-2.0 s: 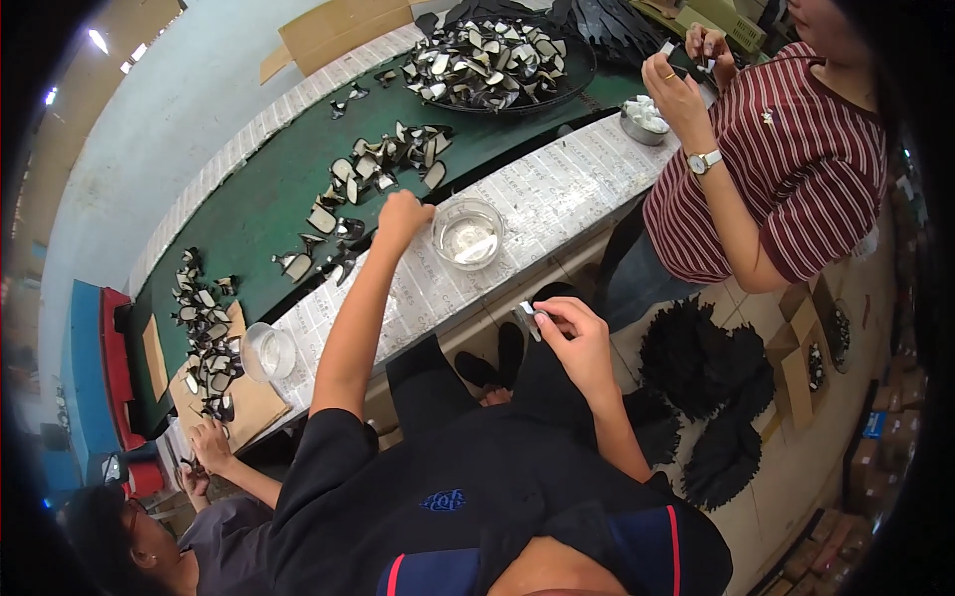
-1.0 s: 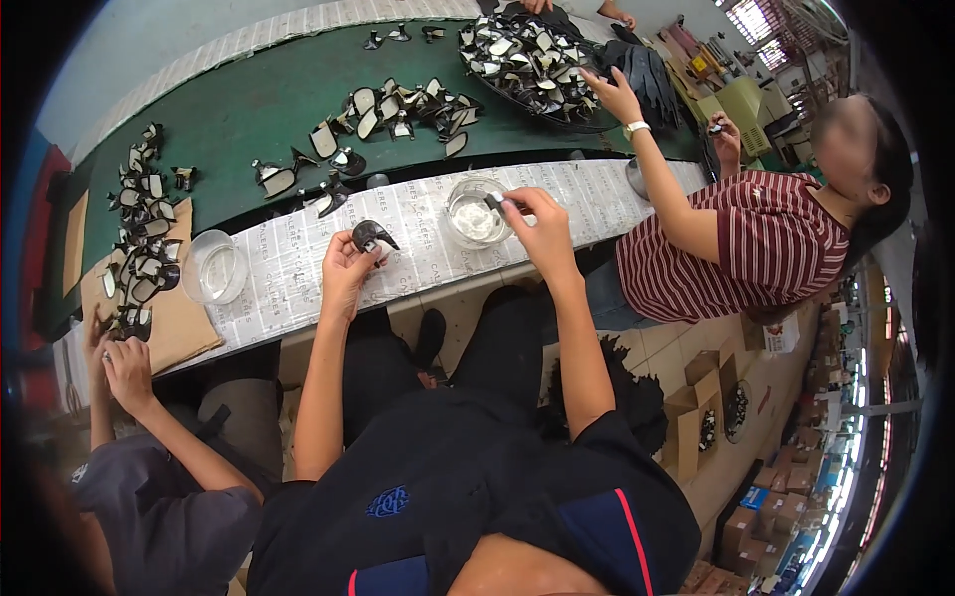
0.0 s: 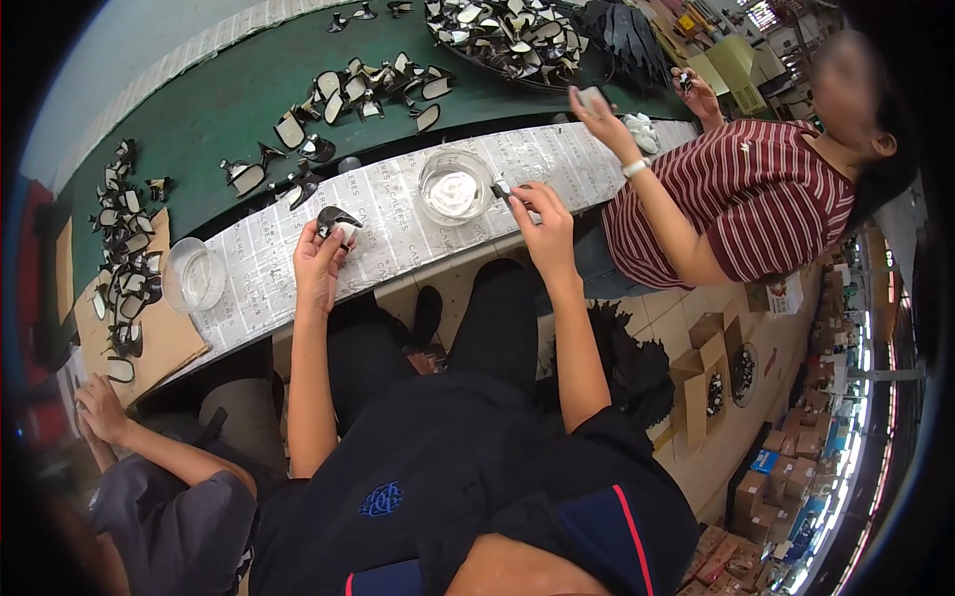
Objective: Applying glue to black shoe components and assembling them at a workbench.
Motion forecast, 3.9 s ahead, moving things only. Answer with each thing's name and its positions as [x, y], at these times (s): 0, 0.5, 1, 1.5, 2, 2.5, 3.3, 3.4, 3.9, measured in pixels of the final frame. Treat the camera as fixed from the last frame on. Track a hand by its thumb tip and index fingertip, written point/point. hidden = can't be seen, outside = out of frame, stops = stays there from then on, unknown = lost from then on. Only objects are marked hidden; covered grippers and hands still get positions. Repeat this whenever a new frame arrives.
small glue applicator with white tip: [509, 195] [506, 206] [507, 201] [504, 206] [504, 199] [517, 198] [480, 194] [485, 194] [456, 280]
black shoe heel with pale lining: [337, 223] [337, 224] [340, 223] [334, 219] [330, 222] [350, 234] [416, 277] stops
left hand: [339, 231]/[333, 220] [339, 231]/[332, 220] [338, 230]/[335, 218] [317, 228]/[328, 213] [315, 231]/[322, 216] [332, 242]/[338, 225] [398, 282]/[405, 271] stops
right hand: [514, 202]/[516, 190] [514, 216]/[516, 204] [517, 212]/[519, 198] [516, 215]/[520, 202] [515, 207]/[518, 195] [528, 208]/[532, 198] [493, 204]/[498, 187] [493, 207]/[496, 191] [462, 308]/[467, 287]

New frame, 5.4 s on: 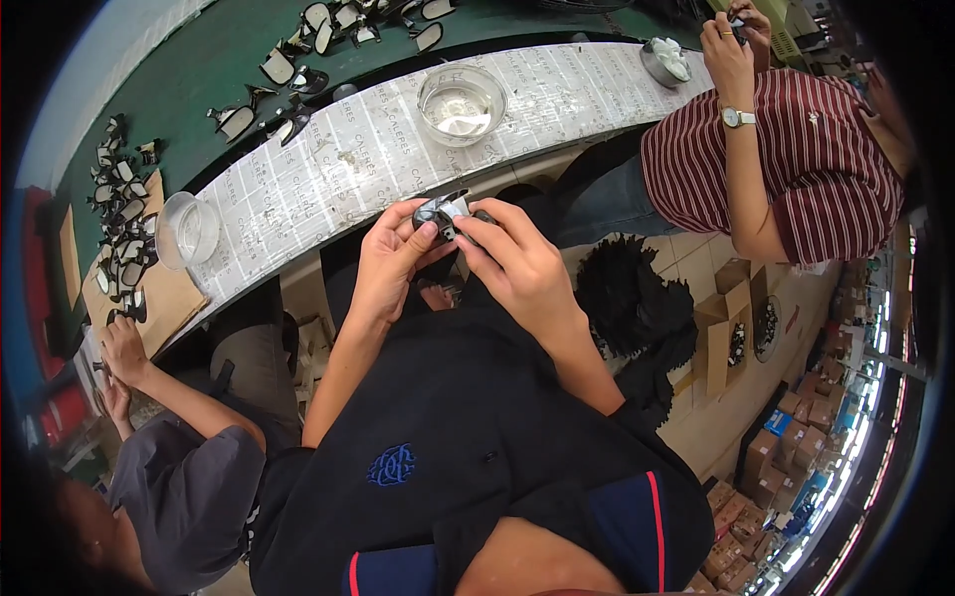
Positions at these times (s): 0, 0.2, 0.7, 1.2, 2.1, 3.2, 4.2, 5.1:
small glue applicator with white tip: [463, 212] [466, 205] [495, 198] [463, 217] [534, 196] [536, 207] [564, 207] [558, 191]
black shoe heel with pale lining: [437, 218] [439, 217] [443, 212] [438, 211] [440, 215] [455, 249] hidden hidden
left hand: [431, 223]/[431, 204] [432, 224]/[430, 204] [420, 216]/[426, 203] [415, 213]/[426, 201] [409, 214]/[428, 203] [422, 250]/[436, 220] unknown
right hand: [469, 244]/[468, 219] [472, 234]/[474, 212] [502, 222]/[511, 197] [470, 243]/[472, 216] [540, 211]/[550, 189] [550, 219]/[558, 198] [569, 218]/[579, 202] [551, 203]/[561, 188]

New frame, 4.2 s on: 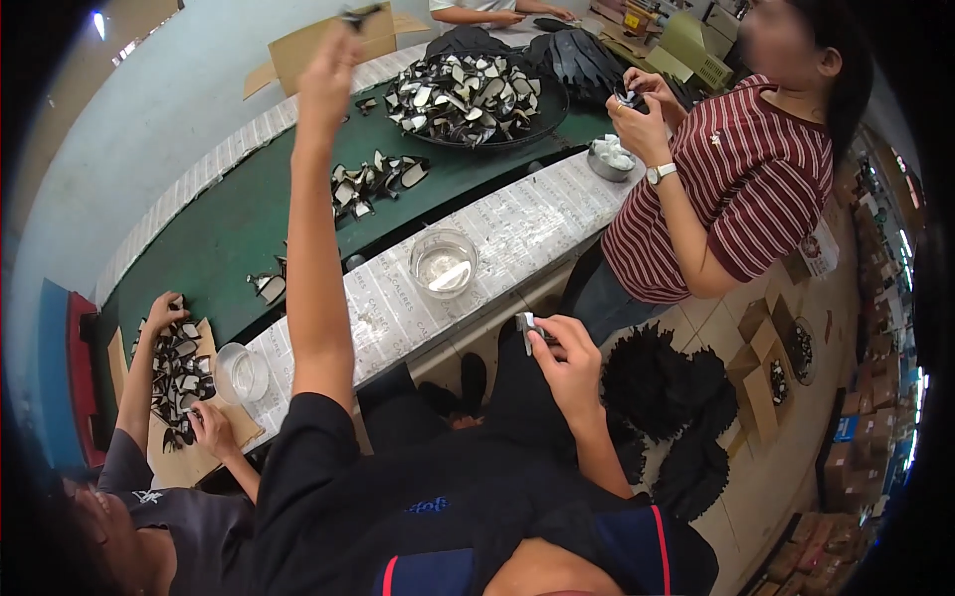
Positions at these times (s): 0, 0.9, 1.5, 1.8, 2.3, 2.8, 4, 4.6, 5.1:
small glue applicator with white tip: [528, 329] [523, 318] [517, 321] [494, 338] [450, 345] [444, 354] [450, 354] [472, 338] [452, 354]
black shoe heel with pale lining: hidden [284, 243] [333, 285] [360, 308] [419, 341] [435, 349] stops
left hand: [338, 67]/[326, 55] [275, 233]/[268, 230] [394, 320]/[371, 286] [357, 311]/[348, 294] [408, 351]/[403, 337] [423, 359]/[424, 347] [430, 363]/[429, 351] [425, 362]/[430, 353] [419, 357]/[428, 353]
right hand: [534, 337]/[539, 322] [519, 328]/[525, 314] [524, 328]/[528, 316] [505, 341]/[506, 326] [459, 371]/[463, 348] [452, 385]/[455, 361] [461, 378]/[461, 356] [480, 358]/[482, 338] [464, 374]/[463, 351]

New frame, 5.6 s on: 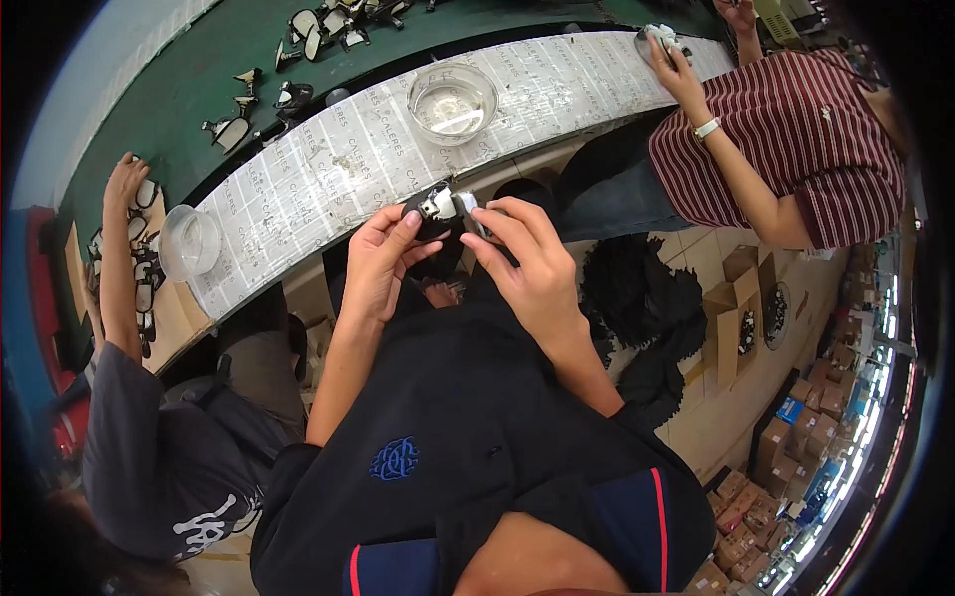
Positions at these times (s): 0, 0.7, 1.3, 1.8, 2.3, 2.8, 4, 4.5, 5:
small glue applicator with white tip: [470, 210] [459, 214] [507, 186] [545, 199] [579, 204] [562, 194] [502, 209] [480, 204] [446, 193]
black shoe heel with pale lining: [433, 210] [434, 208] [433, 205] [296, 65] hidden hidden hidden hidden hidden
black shoe heel with pale lining: [286, 54] [286, 54] [286, 54] [286, 54] [292, 52] [297, 50] [331, 197] [353, 208] [376, 198]
left hand: [411, 214]/[422, 211] [409, 210]/[423, 209] [400, 206]/[418, 209] [281, 120]/[263, 111] unknown
right hand: [474, 239]/[483, 212] [464, 246]/[473, 217] [513, 213]/[525, 189] [548, 215]/[559, 196] [578, 219]/[592, 203] [560, 210]/[573, 192] [515, 217]/[520, 200] [495, 213]/[496, 193] [462, 223]/[462, 194]

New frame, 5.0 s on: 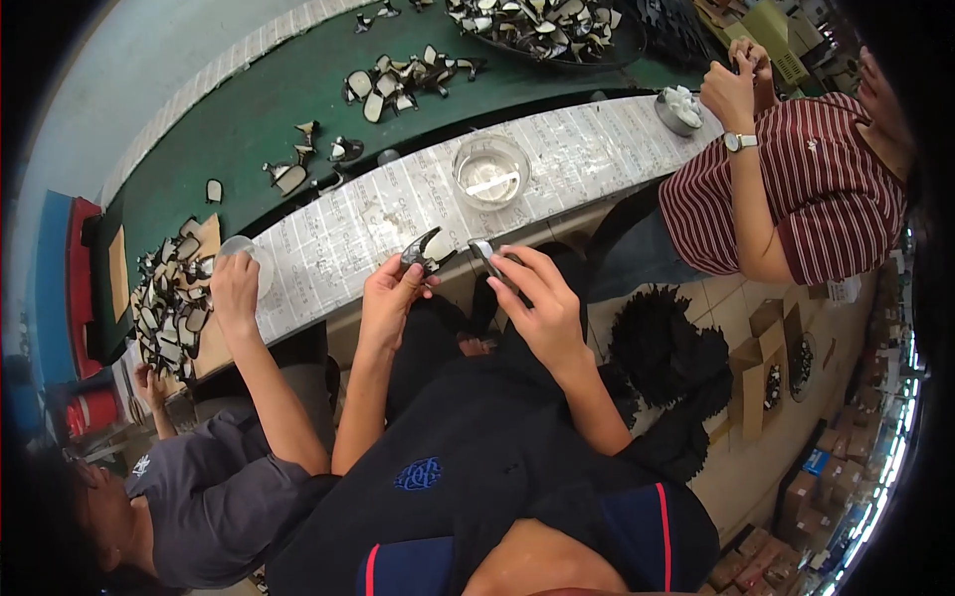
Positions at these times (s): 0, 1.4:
small glue applicator with white tip: [485, 255] [476, 286]
black shoe heel with pale lining: [424, 255] [451, 265]
left hand: [419, 263]/[426, 258] [444, 273]/[454, 266]
right hand: [497, 281]/[498, 257] [490, 313]/[491, 286]

